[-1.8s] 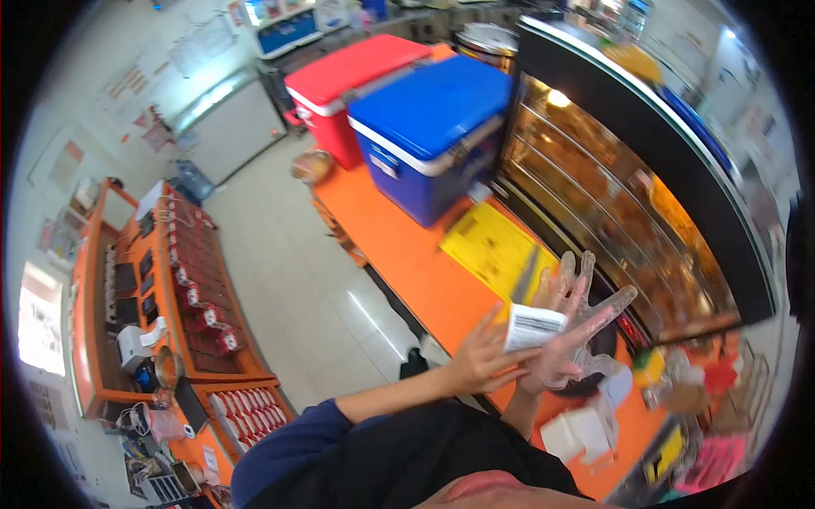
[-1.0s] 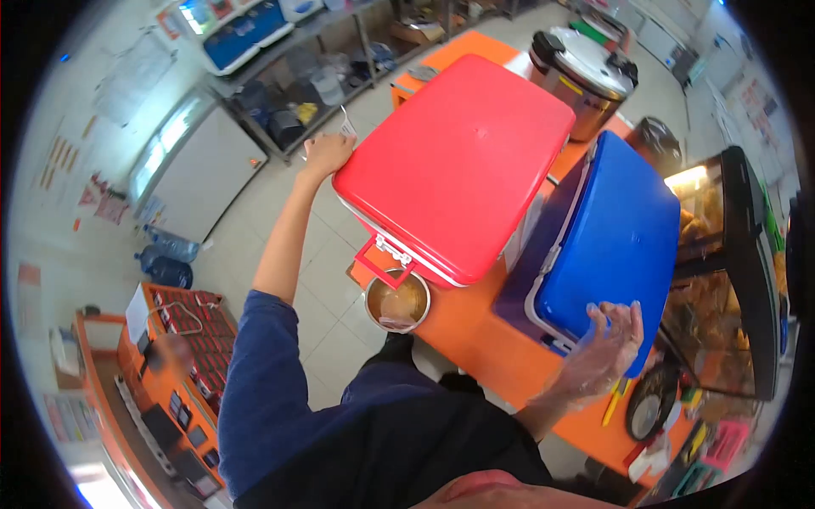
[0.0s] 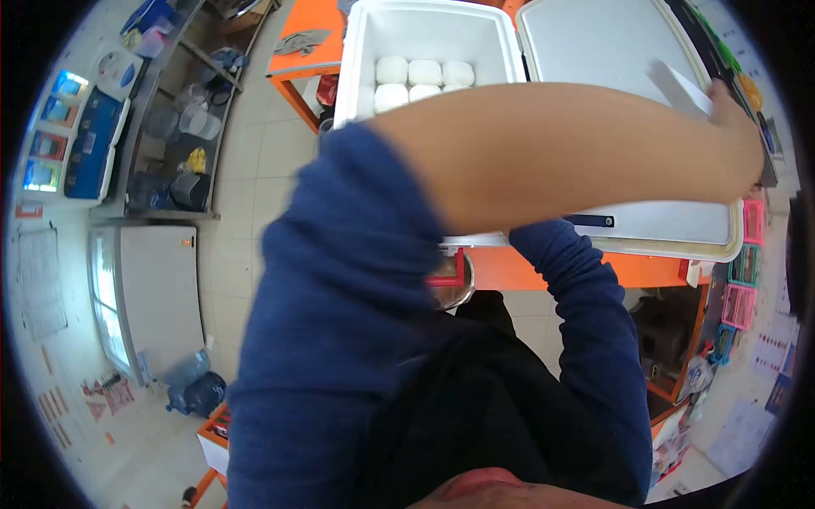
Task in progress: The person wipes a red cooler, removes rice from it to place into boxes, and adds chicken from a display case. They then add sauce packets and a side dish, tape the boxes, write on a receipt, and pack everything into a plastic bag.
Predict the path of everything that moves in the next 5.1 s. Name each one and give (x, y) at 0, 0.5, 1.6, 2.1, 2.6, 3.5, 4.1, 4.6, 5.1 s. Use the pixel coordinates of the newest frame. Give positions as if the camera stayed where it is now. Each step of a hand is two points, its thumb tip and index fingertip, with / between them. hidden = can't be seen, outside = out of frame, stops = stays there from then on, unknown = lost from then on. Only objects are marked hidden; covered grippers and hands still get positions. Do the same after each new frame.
white paper receipt: (684, 88) hidden hidden hidden hidden hidden hidden (708, 257) (713, 257)
red cooler lid: (624, 89) (627, 133) (627, 133) (627, 133) (627, 133) (570, 122) (498, 99) stops
wrapped rice ball: hidden hidden hidden hidden hidden (696, 359) (654, 351) (707, 274) (720, 278)
wrapped rice ball: hidden hidden hidden hidden hidden (702, 378) (658, 351) (708, 276) (713, 279)
wrapped rice ball: hidden hidden (391, 63) (393, 66) (404, 68) (653, 186) (702, 269) (704, 273) (710, 273)
left hand: (712, 163)/(723, 142) (398, 168)/(401, 165) (397, 76)/(397, 75) (389, 107)/(390, 82) (387, 112)/(399, 85) (745, 202)/(624, 10) (650, 307)/(636, 299) (708, 274)/(704, 260) (712, 273)/(710, 267)
right hand: (457, 175)/(455, 146) (479, 165)/(474, 151) (426, 104)/(423, 89) (424, 107)/(418, 91) unknown

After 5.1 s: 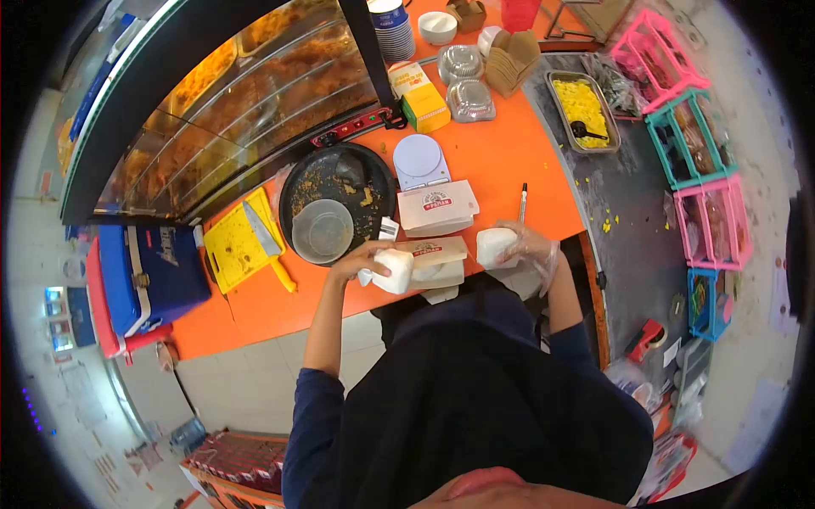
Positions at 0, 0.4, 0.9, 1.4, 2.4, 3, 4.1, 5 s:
white paper receipt: (386, 233) (418, 213) (399, 169) (446, 143) (510, 112) (509, 112) (506, 105) (505, 106)
wrapped rice ball: (495, 247) (490, 217) (492, 208) (514, 190) (552, 150) (554, 146) hidden hidden
wrapped rice ball: (393, 270) (437, 250) (437, 179) (430, 196) hidden hidden hidden hidden
white takeaway box with red logo: (437, 207) (443, 189) (442, 188) (452, 183) stops
left hand: (389, 270)/(396, 255) (444, 249)/(436, 237) (447, 184)/(427, 172) (421, 204)/(413, 207) (495, 110)/(493, 107) (498, 113)/(494, 110) (490, 108)/(488, 106) (490, 111)/(488, 108)
right hand: (497, 261)/(486, 234) (501, 221)/(471, 178) (503, 206)/(468, 191) (521, 186)/(511, 165) (524, 138)/(528, 130) stops

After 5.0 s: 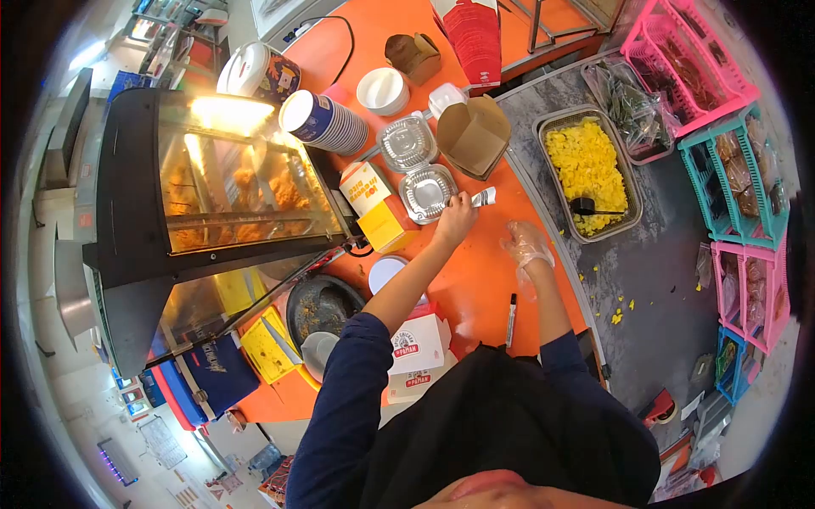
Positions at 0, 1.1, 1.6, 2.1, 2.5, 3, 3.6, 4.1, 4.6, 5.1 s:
white paper receipt: (483, 197) (480, 198) (479, 196) (476, 199) (478, 198) (478, 200) (410, 95) (394, 103) (406, 98) (390, 109)
clear plastic clamshell container: hidden hidden hidden hidden hidden hidden (413, 149) (408, 153) (406, 154) (400, 166)
left hand: (464, 210)/(462, 207) (465, 210)/(463, 206) (465, 209)/(463, 201) (463, 212)/(461, 204) (465, 211)/(461, 207) (465, 212)/(462, 208) (416, 122)/(410, 107) (418, 129)/(407, 115) (399, 116)/(398, 118) (398, 138)/(403, 133)
right hand: (505, 239)/(513, 227) (510, 235)/(517, 224) (512, 236)/(518, 224) (514, 237)/(518, 221) (510, 237)/(515, 222) (512, 236)/(516, 221) (496, 237)/(500, 221) (490, 235)/(493, 218) (439, 190)/(440, 174) (406, 132)/(403, 126)

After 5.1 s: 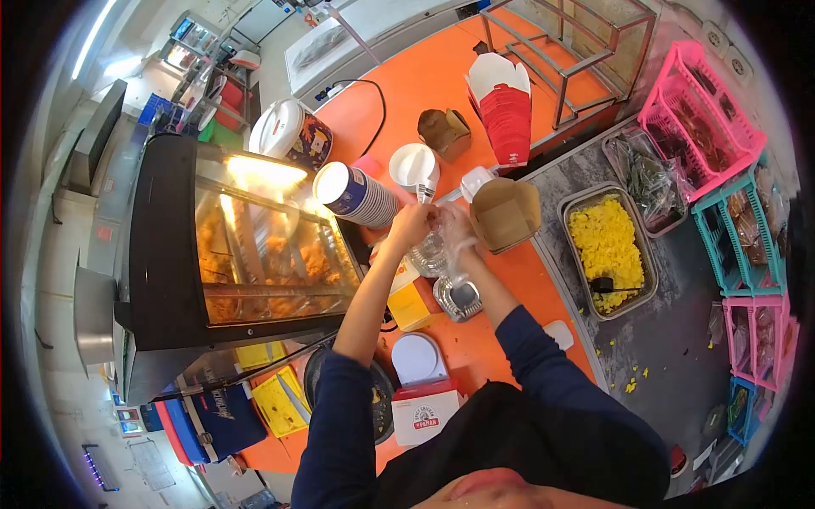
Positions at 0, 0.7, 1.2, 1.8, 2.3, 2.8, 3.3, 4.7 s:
white paper receipt: (424, 192) (521, 427) (474, 434) (453, 426) (469, 410) (579, 449) (495, 464) (201, 496)
wrapped rice ball: (558, 336) (549, 345) (490, 383) (475, 369) (509, 411) (621, 445) hidden hidden
clear plastic clamshell container: (430, 248) (492, 378) (484, 406) (476, 391) (504, 397) (612, 438) hidden hidden
left hand: (431, 222)/(436, 217) (513, 428)/(516, 413) (496, 447)/(495, 441) (481, 424)/(463, 411) (498, 412)/(489, 395) (587, 458)/(600, 437) (504, 463)/(485, 429) (216, 504)/(191, 491)
right hand: (438, 214)/(434, 207) (549, 340)/(554, 314) (513, 375)/(508, 352) (470, 366)/(469, 338) (515, 392)/(505, 384) (624, 437)/(634, 417) (667, 422)/(680, 421) (201, 395)/(196, 393)

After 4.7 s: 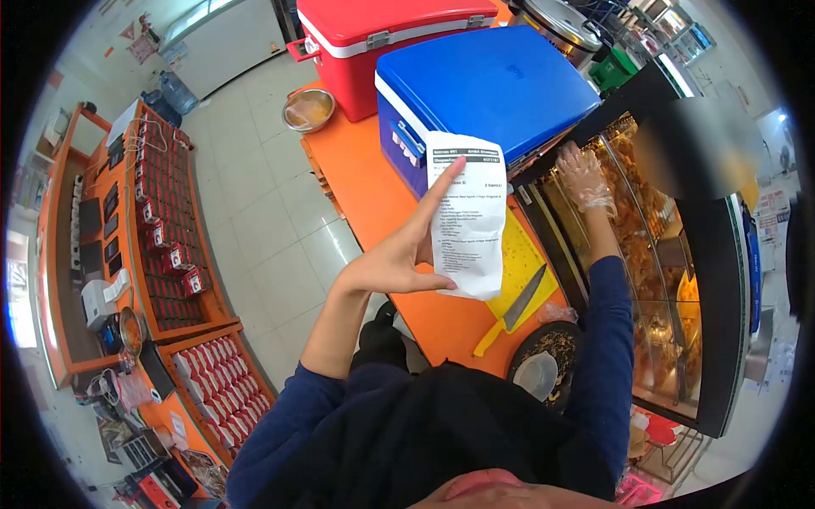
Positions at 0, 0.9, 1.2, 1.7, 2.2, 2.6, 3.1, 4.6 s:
white paper receipt: (466, 214) (568, 180) (576, 179) (573, 169) (591, 233) (583, 271) (605, 330) (567, 196)
sliding glass display case door: (605, 204) (648, 333) (653, 341) stops
fried chicken piece: hidden hidden hidden (614, 261) (573, 297) (539, 389) hidden hidden
left hand: (455, 281)/(463, 159) (550, 224)/(585, 170) (568, 215)/(584, 165) (560, 213)/(582, 156) (568, 278)/(600, 218) (552, 309)/(593, 255) (572, 361)/(617, 311) (543, 235)/(574, 180)
right hand: (566, 172)/(561, 153) (623, 282)/(629, 273) (627, 243)/(637, 235) (630, 234)/(636, 241) (597, 309)/(596, 292) (557, 403)/(560, 390) (528, 465)/(525, 470) (643, 243)/(654, 247)

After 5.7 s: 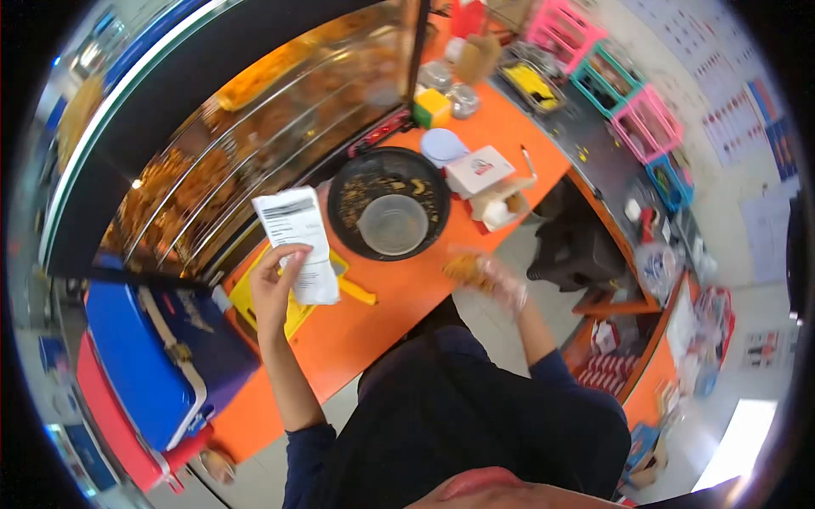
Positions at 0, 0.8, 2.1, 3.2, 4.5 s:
white paper receipt: (298, 244) hidden hidden (602, 109) (617, 95)
white takeaway box with red logo: (479, 171) (485, 168) (530, 159) (624, 150) (624, 150)
beige takeaway box with red logo: (500, 204) (500, 204) (500, 202) (620, 160) (620, 160)
sliding glass display case door: (325, 108) (254, 149) hidden hidden hidden
fried chicken piece: (465, 270) (506, 144) hidden hidden (632, 152)
left hand: (307, 259)/(303, 240) (251, 196)/(242, 188) (482, 195)/(472, 198) (611, 123)/(600, 102) (626, 113)/(610, 82)
right hand: (481, 260)/(457, 245) (499, 145)/(486, 144) (563, 171)/(562, 172) (620, 78)/(617, 80) (627, 108)/(624, 110)

